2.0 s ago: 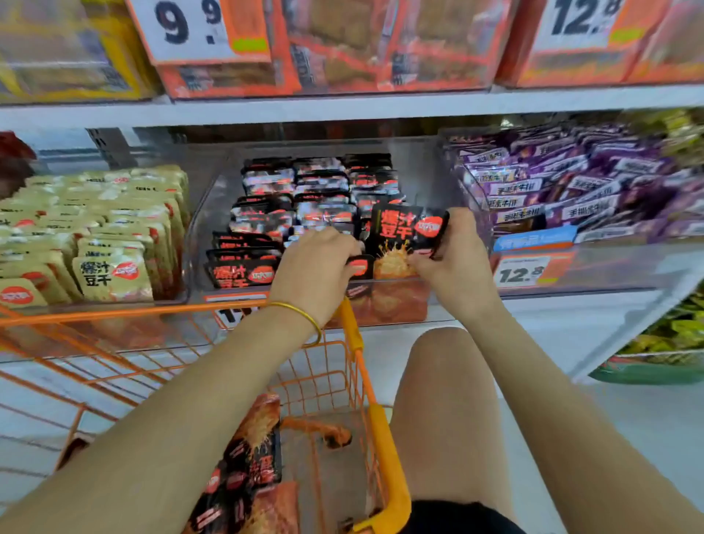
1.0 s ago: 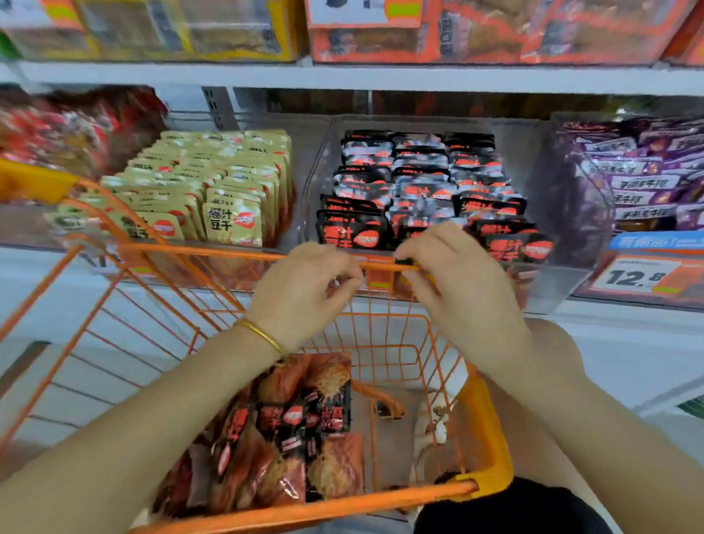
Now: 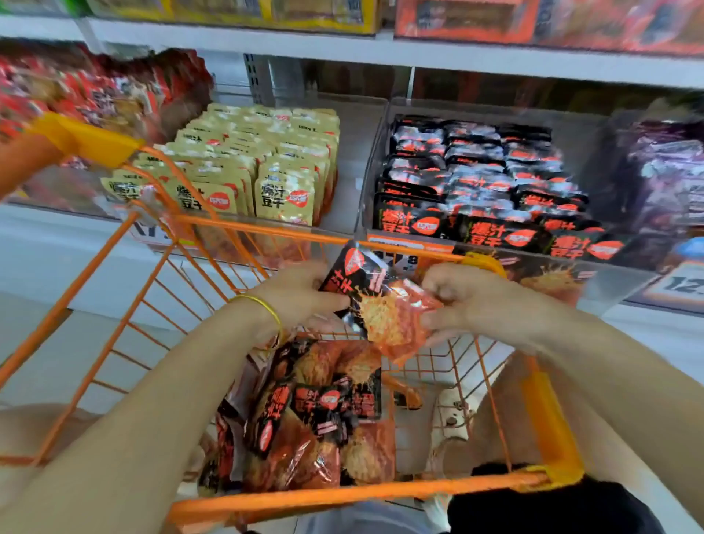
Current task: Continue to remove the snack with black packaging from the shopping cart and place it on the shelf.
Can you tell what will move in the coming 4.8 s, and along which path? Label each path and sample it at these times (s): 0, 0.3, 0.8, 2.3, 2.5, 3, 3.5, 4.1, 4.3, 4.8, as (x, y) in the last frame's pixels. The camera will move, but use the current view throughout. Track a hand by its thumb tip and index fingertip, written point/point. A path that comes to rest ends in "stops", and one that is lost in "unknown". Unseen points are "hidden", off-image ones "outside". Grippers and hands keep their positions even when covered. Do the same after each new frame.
black dried tofu snack packet: (380, 302) (518, 210) (615, 232) (570, 265) stops
black dried tofu snack packet: (308, 363) (308, 363) hidden (314, 354) (339, 332) (454, 212) (510, 222) (485, 242) (494, 247) (494, 247)
left hand: (350, 298)/(353, 288) (467, 192)/(482, 179) (587, 204)/(588, 181) (301, 297)/(302, 296) (314, 306)/(308, 277) (442, 191)/(444, 175) (497, 196)/(505, 169) (465, 228)/(467, 208) (371, 257)/(371, 255) (321, 305)/(324, 302)
right hand: (417, 320)/(429, 310) (514, 221)/(519, 199) (626, 229)/(659, 183) (343, 350)/(342, 349) (373, 314)/(369, 308) (472, 233)/(478, 221) (539, 202)/(554, 159) (525, 230)/(525, 213) (401, 296)/(396, 287) (357, 410)/(341, 343)

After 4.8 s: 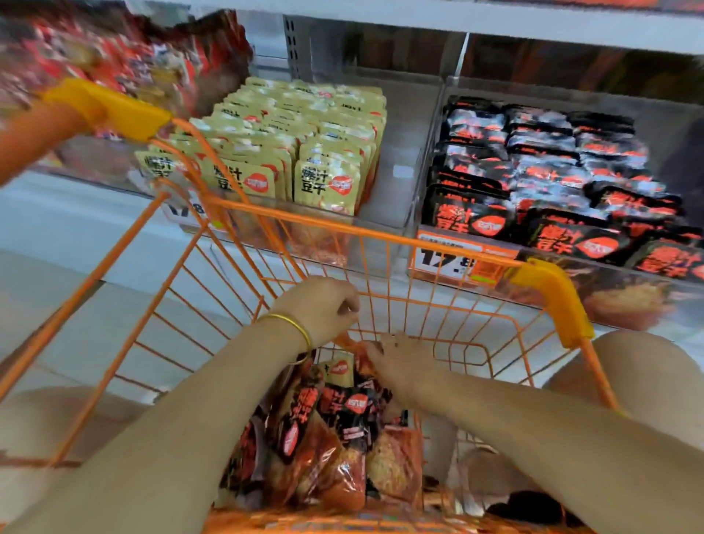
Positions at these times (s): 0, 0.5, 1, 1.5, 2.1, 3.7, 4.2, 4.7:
black dried tofu snack packet: (387, 399) (397, 391) (436, 310) (524, 170) (486, 219) (469, 226) stops
black dried tofu snack packet: (347, 427) (347, 427) (347, 427) (347, 427) (347, 427) (649, 190) (638, 198) (581, 228)
left hand: (358, 303)/(360, 299) (361, 310)/(366, 300) (397, 307)/(407, 291) (507, 126)/(520, 103) (469, 179)/(461, 164) unknown
right hand: (385, 415)/(370, 342) (398, 347)/(400, 354) (471, 302)/(476, 306) (535, 190)/(567, 183) (513, 180)/(514, 172) (694, 170)/outside outside/(701, 156) (604, 204)/(615, 197)

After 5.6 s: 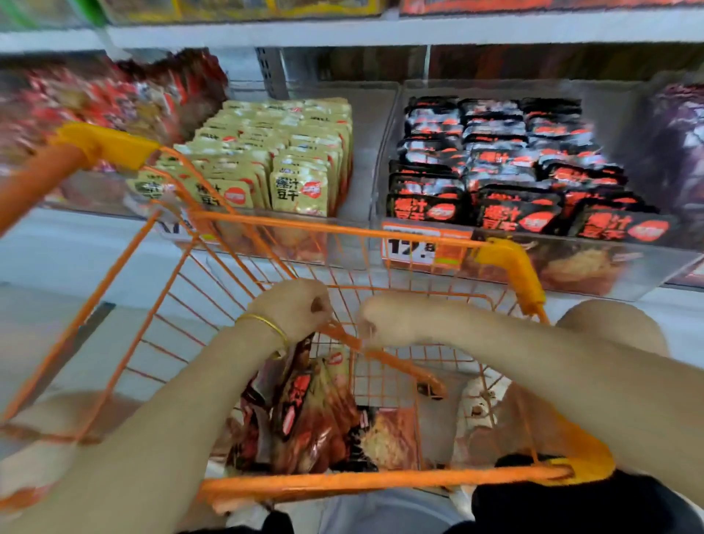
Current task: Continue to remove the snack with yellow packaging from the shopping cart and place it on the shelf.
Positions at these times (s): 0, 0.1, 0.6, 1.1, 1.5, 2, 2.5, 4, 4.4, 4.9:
yellow dried tofu snack packet: (337, 377) (337, 377) (329, 383) (291, 193) (290, 170) (297, 203) (295, 212) stops
black dried tofu snack packet: hidden hidden hidden (282, 345) (282, 345) (282, 345) (287, 346) (639, 172) (592, 235) (592, 244)
left hand: (328, 307)/(326, 309) (316, 311)/(312, 313) (302, 294)/(306, 296) (218, 198)/(230, 191) (253, 222)/(261, 197) (241, 220)/(251, 198) (243, 225)/(249, 206) (653, 116)/(663, 107) (619, 191)/(620, 184) (596, 202)/(605, 179)
right hand: (359, 340)/(373, 337) (345, 363)/(366, 365) (327, 368)/(336, 362) (305, 152)/(317, 145) (296, 144)/(305, 137) (298, 182)/(306, 152) (296, 353)/(283, 341) (688, 165)/(703, 175) (638, 203)/(672, 174) (682, 234)/(679, 182)

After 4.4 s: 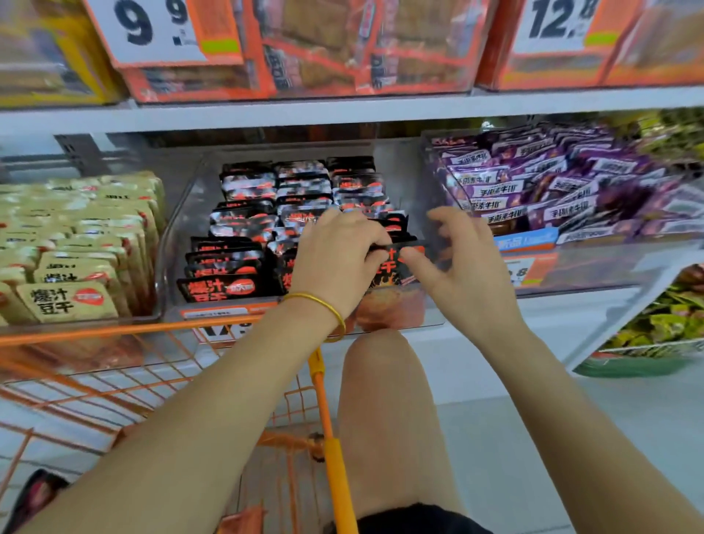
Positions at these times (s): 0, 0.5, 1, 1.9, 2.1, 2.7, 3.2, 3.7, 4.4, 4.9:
black dried tofu snack packet: (392, 277) (391, 286) (379, 297) stops
yellow dried tofu snack packet: hidden hidden outside (128, 482) (46, 418) outside (46, 326) (33, 330) stops
yellow dried tofu snack packet: hidden hidden hidden hidden hidden hidden hidden (165, 533) (149, 507) (71, 433)
left hand: (387, 243)/(389, 235) (369, 257)/(372, 236) (118, 416)/(125, 410) (104, 411)/(118, 403) (42, 363)/(34, 380) outside outside (30, 348)/(38, 338) (25, 349)/(41, 343) outside
right hand: (404, 250)/(423, 222) (443, 270)/(429, 228) (173, 472)/(191, 467) (155, 422)/(147, 426) (68, 368)/(77, 364) (25, 244)/(59, 246) (103, 296)/(103, 279) (145, 517)/(158, 478) (163, 477)/(155, 486) (62, 378)/(66, 402)

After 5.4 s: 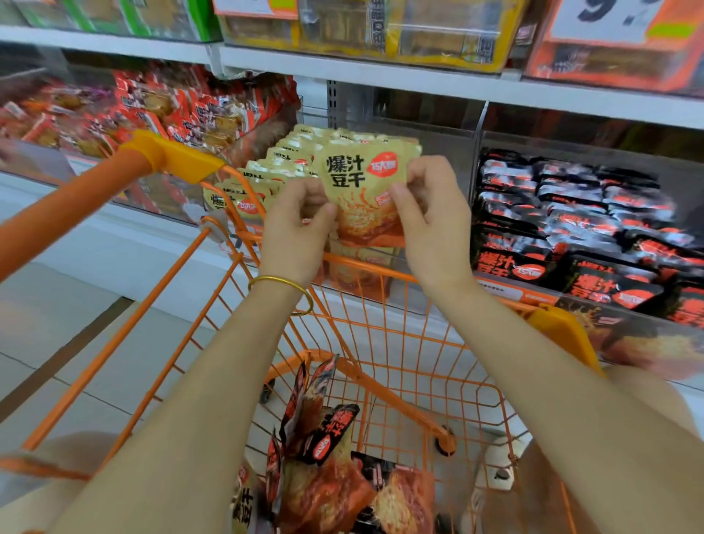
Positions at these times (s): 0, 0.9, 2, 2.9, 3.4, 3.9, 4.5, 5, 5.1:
yellow dried tofu snack packet: (367, 192) (366, 233) (366, 256) stops
yellow dried tofu snack packet: hidden hidden hidden (378, 361) (381, 266) (414, 163) (396, 156) (380, 197) (370, 223)
left hand: (327, 208)/(329, 197) (322, 229)/(338, 193) (337, 261)/(334, 256) (347, 238)/(343, 256) (351, 227)/(356, 222) (359, 241)/(367, 210) (344, 245)/(360, 214) (327, 235)/(325, 212) (328, 237)/(325, 198)
right hand: (398, 185)/(403, 183) (385, 225)/(383, 207) (337, 450)/(341, 449) (388, 316)/(381, 315) (376, 264)/(374, 241) (416, 150)/(425, 135) (403, 146)/(407, 133) (386, 187)/(386, 167) (371, 209)/(372, 193)

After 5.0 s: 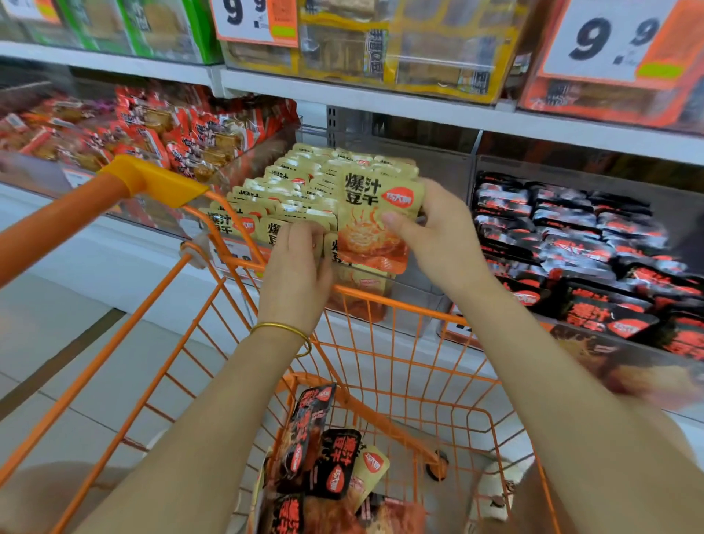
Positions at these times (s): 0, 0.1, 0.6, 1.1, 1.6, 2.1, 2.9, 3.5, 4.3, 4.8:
yellow dried tofu snack packet: (376, 220) (365, 245) (363, 256) (363, 269) (350, 280) stops
yellow dried tofu snack packet: (367, 471) (367, 471) (367, 471) (367, 471) (361, 491) (387, 402) (301, 218) (295, 236) (290, 255) (290, 254)
left hand: (322, 257)/(321, 234) (324, 258)/(321, 219) (319, 254)/(336, 212) (331, 271)/(335, 260) (355, 356)/(355, 359) (367, 385)/(373, 372) (257, 259)/(256, 221) (264, 267)/(256, 227) (270, 274)/(277, 261) (288, 297)/(302, 280)
right hand: (382, 211)/(382, 192) (366, 233)/(368, 216) (374, 233)/(392, 231) (386, 282)/(396, 267) (360, 479)/(377, 487) (395, 376)/(404, 381) (307, 211)/(317, 189) (284, 205)/(301, 211) (299, 215)/(304, 208) (357, 468)/(367, 468)

